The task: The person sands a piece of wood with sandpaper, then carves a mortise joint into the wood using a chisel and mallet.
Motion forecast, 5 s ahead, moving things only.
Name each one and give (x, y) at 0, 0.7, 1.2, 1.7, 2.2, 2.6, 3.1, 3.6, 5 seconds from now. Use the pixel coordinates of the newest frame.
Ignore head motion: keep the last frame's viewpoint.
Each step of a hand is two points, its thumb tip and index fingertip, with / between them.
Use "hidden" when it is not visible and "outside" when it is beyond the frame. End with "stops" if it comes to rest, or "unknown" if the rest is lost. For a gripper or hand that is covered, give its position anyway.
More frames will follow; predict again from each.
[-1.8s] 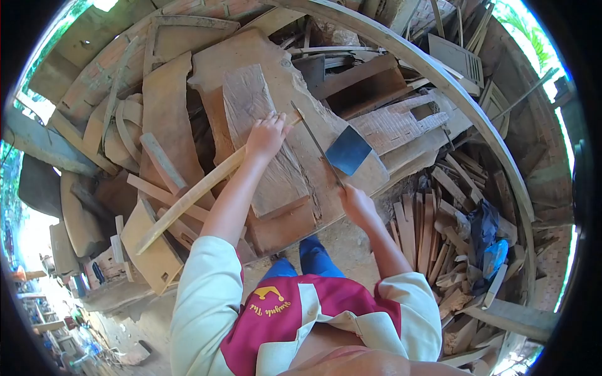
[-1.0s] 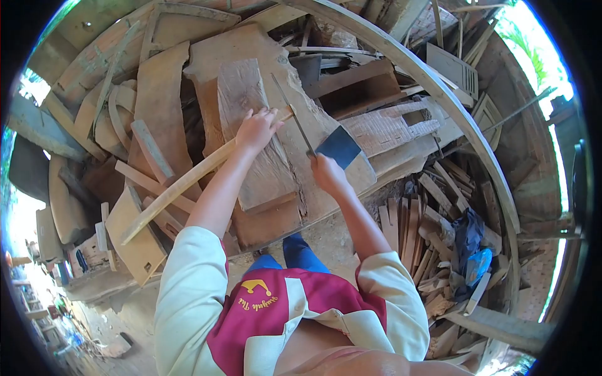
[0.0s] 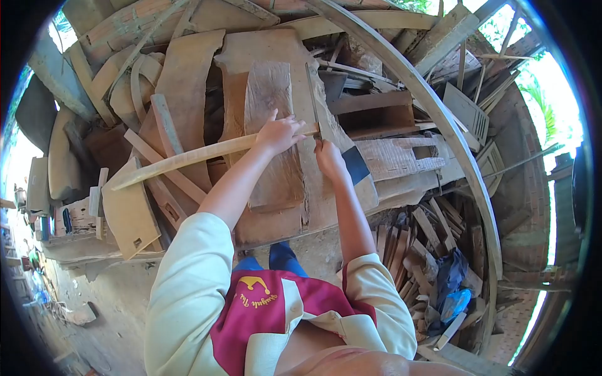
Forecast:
long metal file: (313, 103) (317, 123) (325, 159) (319, 128) (315, 108) (324, 157) (318, 120) (318, 124) (325, 154)
right hand: (318, 140)/(319, 150) (320, 168)/(321, 176) (333, 205)/(332, 211) (325, 171)/(327, 178) (318, 149)/(319, 155) (332, 207)/(332, 210) (325, 158)/(325, 167) (323, 164)/(324, 171) (335, 200)/(337, 206)

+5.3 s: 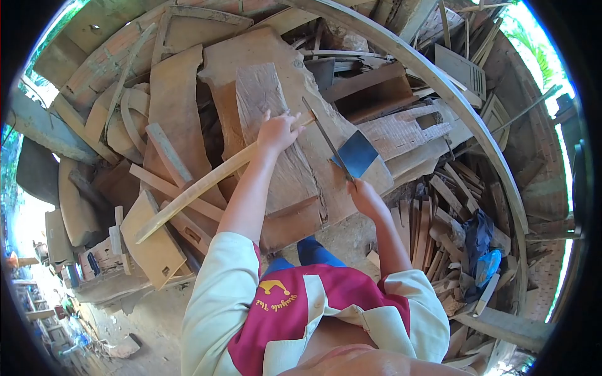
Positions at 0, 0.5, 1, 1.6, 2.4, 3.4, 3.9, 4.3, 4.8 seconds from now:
long metal file: (328, 140) (308, 107) (328, 142) (327, 146) (332, 151) (317, 119) (322, 134) (321, 127) (318, 121)
right hand: (348, 181)/(351, 188) (326, 145)/(329, 152) (346, 187)/(348, 192) (341, 184)/(345, 189) (352, 195)/(354, 203) (335, 159)/(338, 165) (338, 179)/(343, 185) (338, 166)/(342, 172) (331, 165)/(334, 171)

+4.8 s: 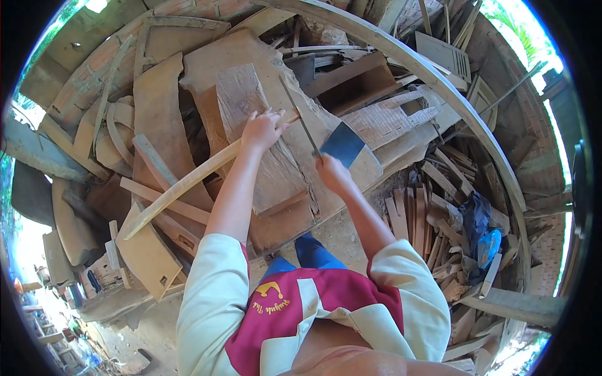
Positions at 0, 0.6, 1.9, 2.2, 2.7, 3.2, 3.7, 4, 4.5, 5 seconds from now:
long metal file: (300, 116) (297, 110) (284, 93) (293, 104) (311, 129) (281, 92) (289, 100) (310, 137) (286, 92) (295, 108)
right hand: (317, 159)/(321, 164) (317, 148)/(321, 155) (302, 126)/(307, 133) (311, 141)/(315, 148) (334, 168)/(338, 173) (303, 125)/(308, 132) (309, 137)/(312, 143) (332, 180)/(336, 184) (303, 130)/(308, 138) (312, 149)/(316, 157)

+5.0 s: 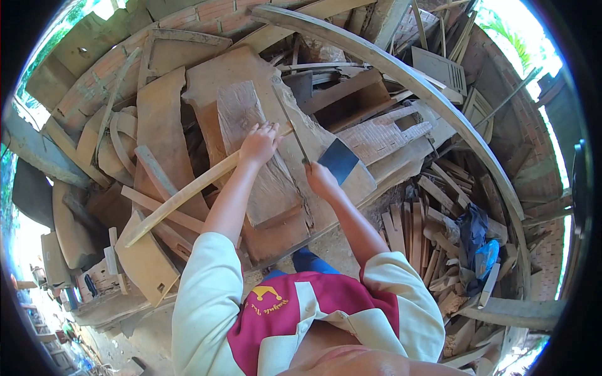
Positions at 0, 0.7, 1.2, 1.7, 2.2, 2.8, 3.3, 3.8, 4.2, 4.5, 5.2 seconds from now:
long metal file: (292, 125) (305, 145) (284, 107) (309, 161) (282, 109) (304, 152) (290, 123) (298, 139) (303, 144) (279, 108) (294, 128)
right hand: (307, 165)/(311, 172) (324, 182)/(330, 189) (297, 143)/(302, 151) (328, 205)/(331, 210) (298, 147)/(303, 156) (323, 195)/(327, 201) (309, 158)/(314, 166) (317, 181)/(322, 187) (323, 185)/(327, 190) (296, 140)/(301, 149) (312, 166)/(316, 173)

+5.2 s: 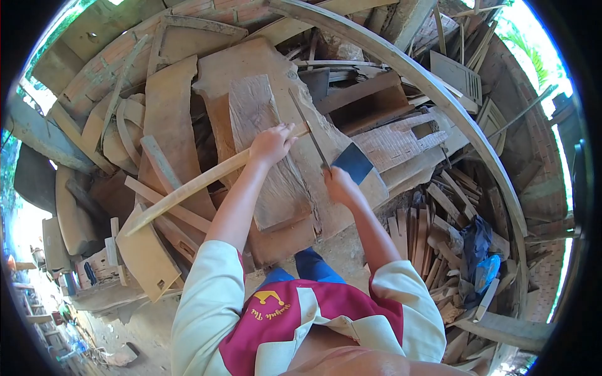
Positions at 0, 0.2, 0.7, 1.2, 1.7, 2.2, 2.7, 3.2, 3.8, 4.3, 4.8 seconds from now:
long metal file: (309, 130) (296, 105) (313, 144) (303, 116) (325, 159) (333, 157) (379, 112) (383, 140) (417, 140) (417, 142) (420, 178)
left hand: (294, 138)/(291, 125) (294, 138)/(290, 125) (294, 137)/(289, 123) (294, 138)/(292, 123) (295, 139)/(291, 124) (294, 138)/(291, 123) (294, 136)/(287, 119) (294, 133)/(289, 122) (289, 130)/(280, 118) (291, 133)/(283, 122) (298, 142)/(290, 129)
right hand: (325, 171)/(328, 178) (310, 140)/(313, 148) (329, 190)/(331, 194) (317, 156)/(320, 166) (338, 201)/(340, 208) (352, 193)/(356, 200) (361, 171)/(355, 177) (377, 195)/(371, 200) (400, 191)/(395, 194) (403, 189)/(399, 192) (412, 175)/(414, 183)

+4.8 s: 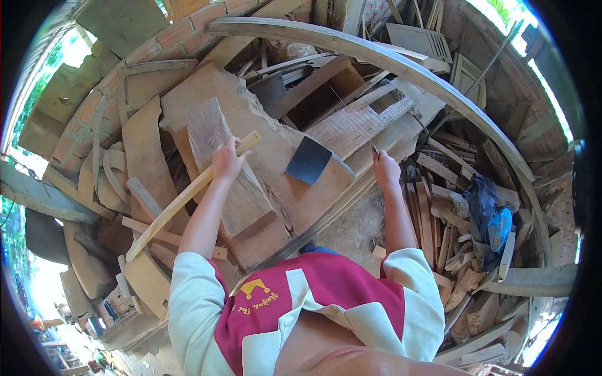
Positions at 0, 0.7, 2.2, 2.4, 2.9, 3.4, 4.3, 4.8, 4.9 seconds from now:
long curved wooden strip: (189, 193) (197, 184) (186, 243) (189, 244) (188, 245) (190, 239) (203, 242) (193, 233) (193, 232)
long metal file: (375, 151) (356, 119) (351, 130) stops
dark square sanding sheet: (309, 161) (309, 161) (252, 170) (220, 170) (239, 159) (253, 144) (248, 151) (224, 182) (224, 182)
left hand: (248, 152)/(238, 142) (255, 152)/(243, 144) (201, 237)/(191, 230) (205, 236)/(194, 231) (205, 236)/(193, 237) (202, 235)/(192, 235) (215, 239)/(204, 237) (205, 233)/(193, 226) (207, 231)/(193, 225)
right hand: (373, 151)/(380, 158) (364, 145)/(380, 133) (248, 185)/(247, 171) (216, 187)/(215, 171) (233, 182)/(227, 170) (244, 159)/(245, 152) (237, 173)/(239, 165) (220, 206)/(218, 196) (220, 206)/(218, 196)

